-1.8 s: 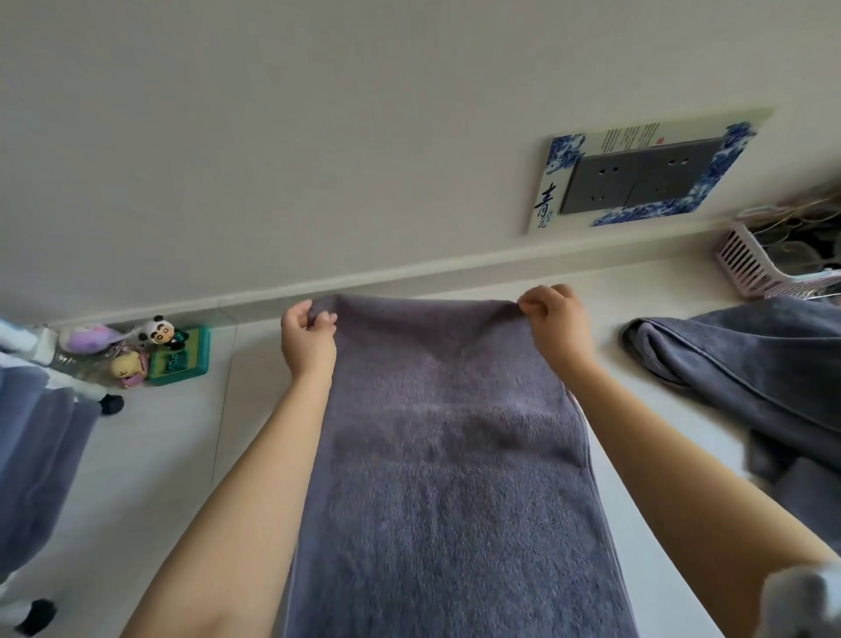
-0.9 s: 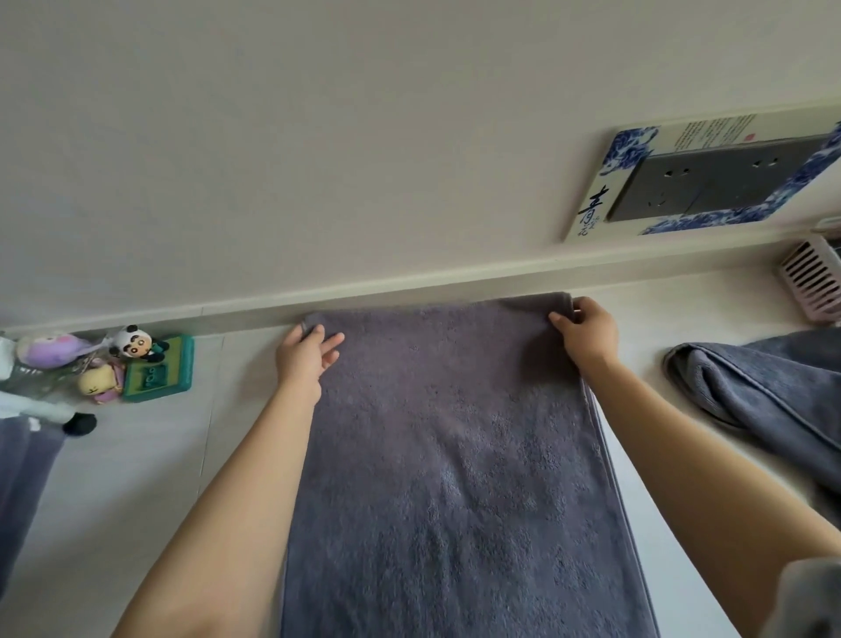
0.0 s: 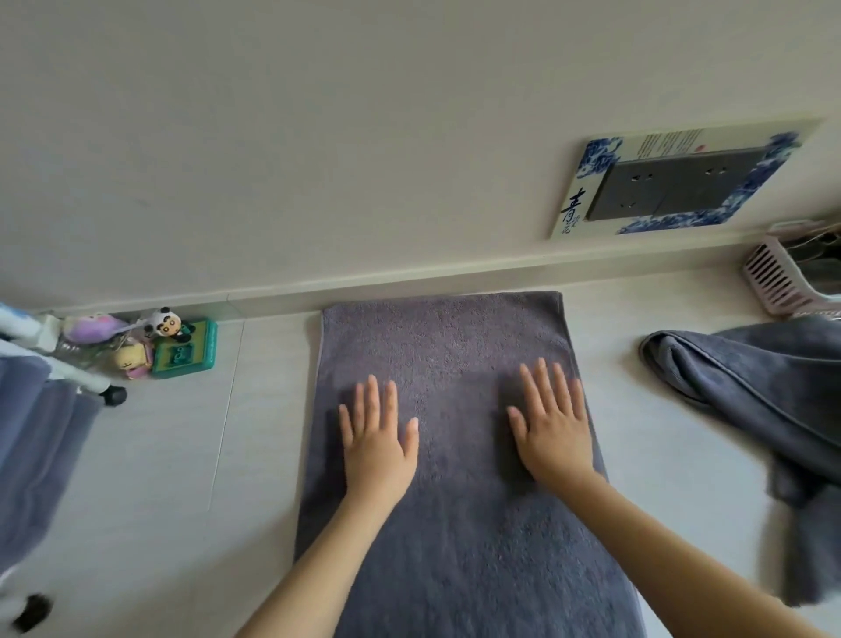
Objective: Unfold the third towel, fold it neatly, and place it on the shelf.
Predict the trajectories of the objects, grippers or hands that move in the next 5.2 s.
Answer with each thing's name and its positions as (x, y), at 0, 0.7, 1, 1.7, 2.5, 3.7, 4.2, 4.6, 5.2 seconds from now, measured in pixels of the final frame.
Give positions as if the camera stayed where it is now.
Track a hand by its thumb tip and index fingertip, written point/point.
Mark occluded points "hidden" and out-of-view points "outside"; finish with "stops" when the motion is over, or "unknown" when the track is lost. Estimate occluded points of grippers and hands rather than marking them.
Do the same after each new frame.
gray-purple towel: (460, 467) (452, 531) (454, 561) outside (448, 514) (442, 486) stops
left hand: (411, 422)/(389, 392) (379, 618)/(363, 558) outside/(298, 610) outside (290, 537)/(297, 543) (288, 487)/(285, 502) (348, 486)/(341, 448) (375, 510)/(368, 464) (395, 575)/(401, 522)
right hand: (511, 407)/(523, 375) (541, 594)/(547, 544) outside/(633, 607) outside (596, 554)/(589, 570) (604, 509)/(608, 525) (535, 505)/(549, 470) (502, 512)/(512, 473) (498, 572)/(495, 530)

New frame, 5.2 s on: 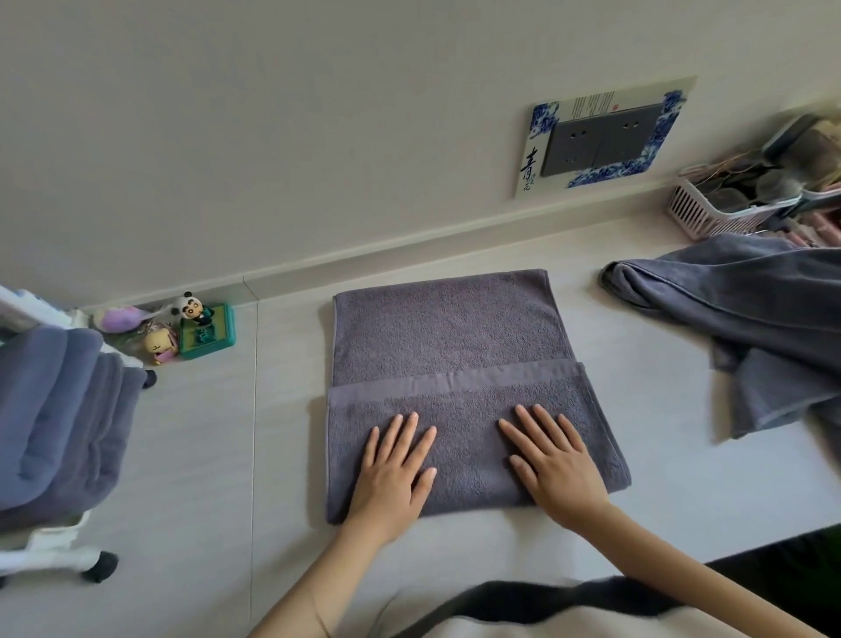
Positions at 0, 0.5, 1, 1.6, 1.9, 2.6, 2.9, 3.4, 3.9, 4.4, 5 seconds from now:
gray-purple towel: (463, 392) (462, 396) (460, 429) (465, 431) (469, 426) (465, 425) (464, 424) (468, 419) (506, 425) (572, 405) (587, 404)
left hand: (431, 472)/(428, 434) (426, 499)/(427, 481) (428, 513)/(410, 522) (412, 361)/(401, 375) (412, 362)/(396, 371) (397, 411)/(385, 380) (371, 406)/(345, 383) (373, 398)/(364, 409) (458, 358)/(434, 360) (625, 359)/(605, 361) (605, 392)/(593, 366)
right hand: (515, 448)/(507, 426) (511, 487)/(510, 473) (516, 494)/(522, 495) (482, 355)/(509, 376) (492, 360)/(511, 362) (513, 390)/(526, 364) (505, 384)/(514, 352) (459, 404)/(462, 381) (534, 401)/(526, 384) (656, 397)/(620, 405) (631, 421)/(625, 408)

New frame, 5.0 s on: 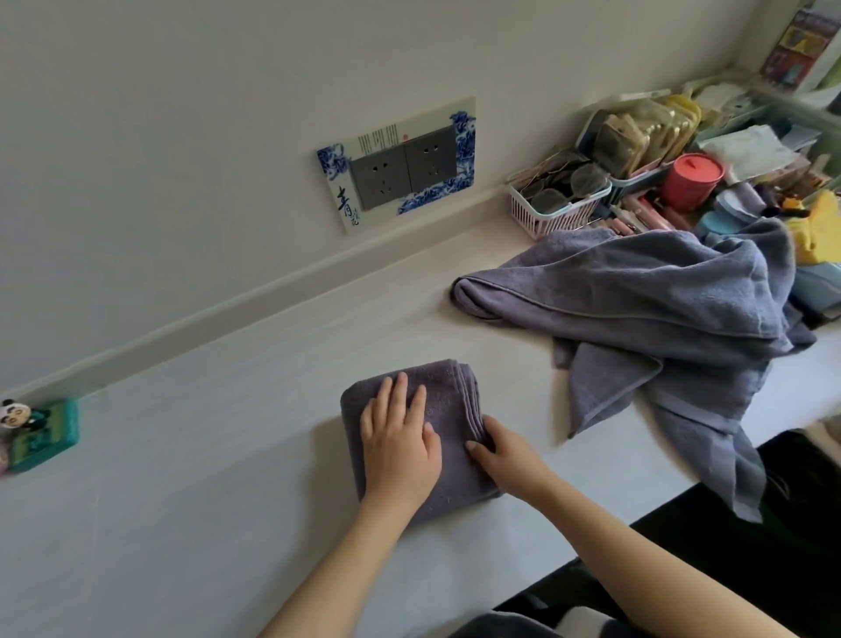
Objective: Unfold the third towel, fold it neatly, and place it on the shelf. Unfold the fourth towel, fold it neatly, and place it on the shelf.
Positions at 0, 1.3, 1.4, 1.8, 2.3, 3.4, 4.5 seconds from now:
gray-purple towel: (423, 437) (352, 478) (311, 486) (20, 507) outside outside hidden
left hand: (428, 424)/(425, 396) (301, 505)/(308, 492) (249, 523)/(262, 503) outside outside outside (297, 378)/(316, 365)
right hand: (468, 444)/(467, 430) (376, 472)/(393, 476) (324, 490)/(347, 483) outside/(27, 495) outside outside (364, 357)/(353, 354)

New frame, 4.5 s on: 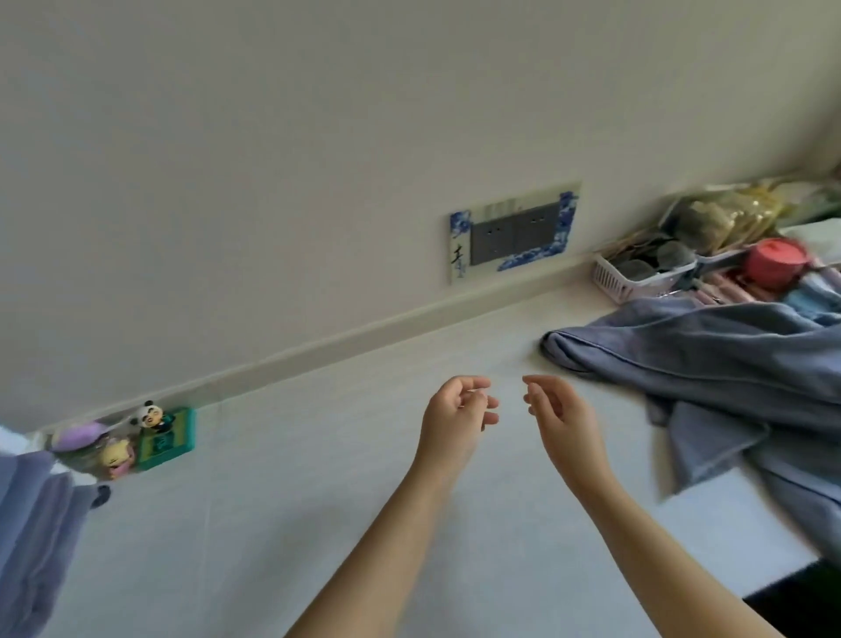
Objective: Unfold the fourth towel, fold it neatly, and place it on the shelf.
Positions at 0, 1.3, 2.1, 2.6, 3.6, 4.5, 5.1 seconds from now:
gray-purple towel: (716, 362) (716, 362) (626, 403) (503, 412) (481, 429) (469, 457) (473, 461)
left hand: (475, 396)/(492, 387) (713, 344)/(726, 353) (418, 359)/(440, 353) (272, 495)/(297, 487) (248, 580)/(233, 575) (175, 565)/(171, 548) (274, 563)/(245, 549)
right hand: (529, 387)/(521, 383) (819, 395)/outside (564, 352)/(566, 314) (328, 510)/(334, 476) (359, 548)/(358, 521) outside (415, 514)/(430, 483)

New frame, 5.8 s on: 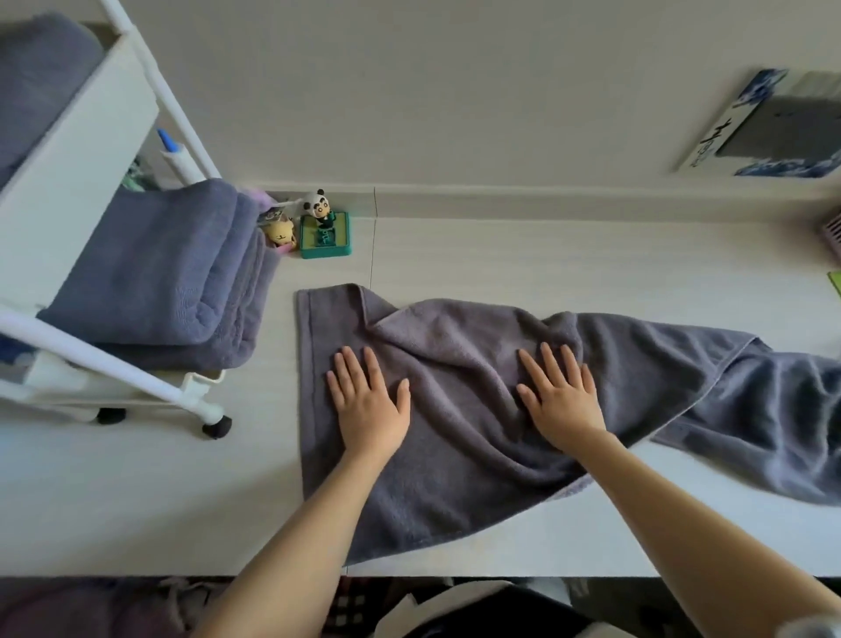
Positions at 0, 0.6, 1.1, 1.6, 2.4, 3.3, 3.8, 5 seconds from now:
gray-purple towel: (565, 401) (567, 410) (563, 407) (563, 411) (605, 406) (717, 367) (686, 340) (666, 364)
left hand: (403, 380)/(363, 356) (412, 397)/(386, 362) (404, 426)/(379, 389) (422, 418)/(394, 379) (729, 361)/(698, 353) (816, 244)/(809, 268) outside/(774, 318) (804, 315)/(771, 303)
right hand: (520, 381)/(527, 347) (514, 401)/(523, 363) (498, 421)/(501, 394) (523, 416)/(523, 392) (808, 372)/(802, 356) outside outside outside

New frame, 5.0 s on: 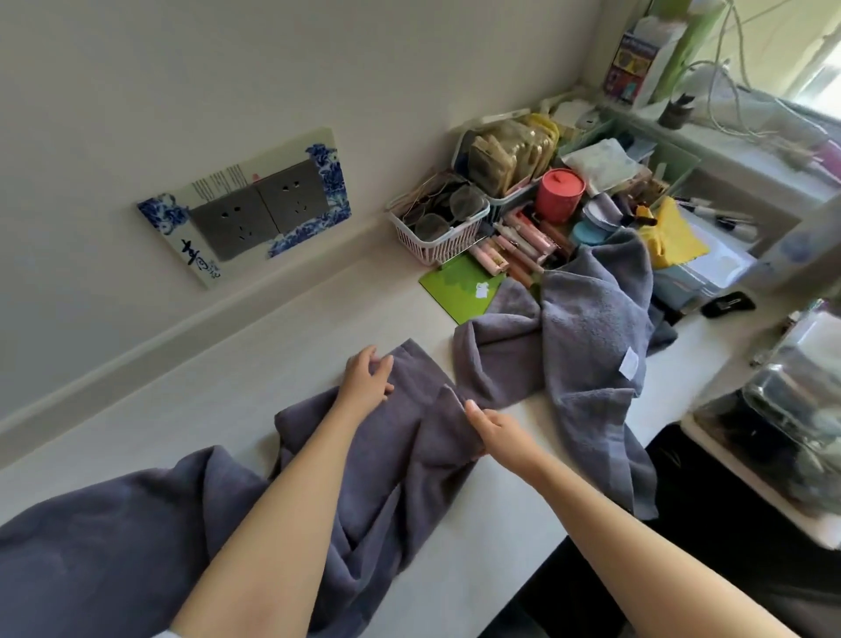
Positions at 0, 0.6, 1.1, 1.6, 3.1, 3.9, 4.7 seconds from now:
gray-purple towel: (269, 513) (360, 507) (370, 484) (514, 327) (136, 601) (199, 579) (227, 549)
left hand: (388, 356)/(374, 348) (413, 302)/(410, 319) (375, 255)/(379, 283) (426, 1)/(426, 53) outside (14, 493)/(40, 490) (9, 547)/(30, 557)
right hand: (462, 401)/(463, 441) (502, 404)/(523, 417) (516, 385)/(526, 405) (693, 145)/(677, 174) (12, 529)/(18, 569) (104, 566)/(121, 580) outside

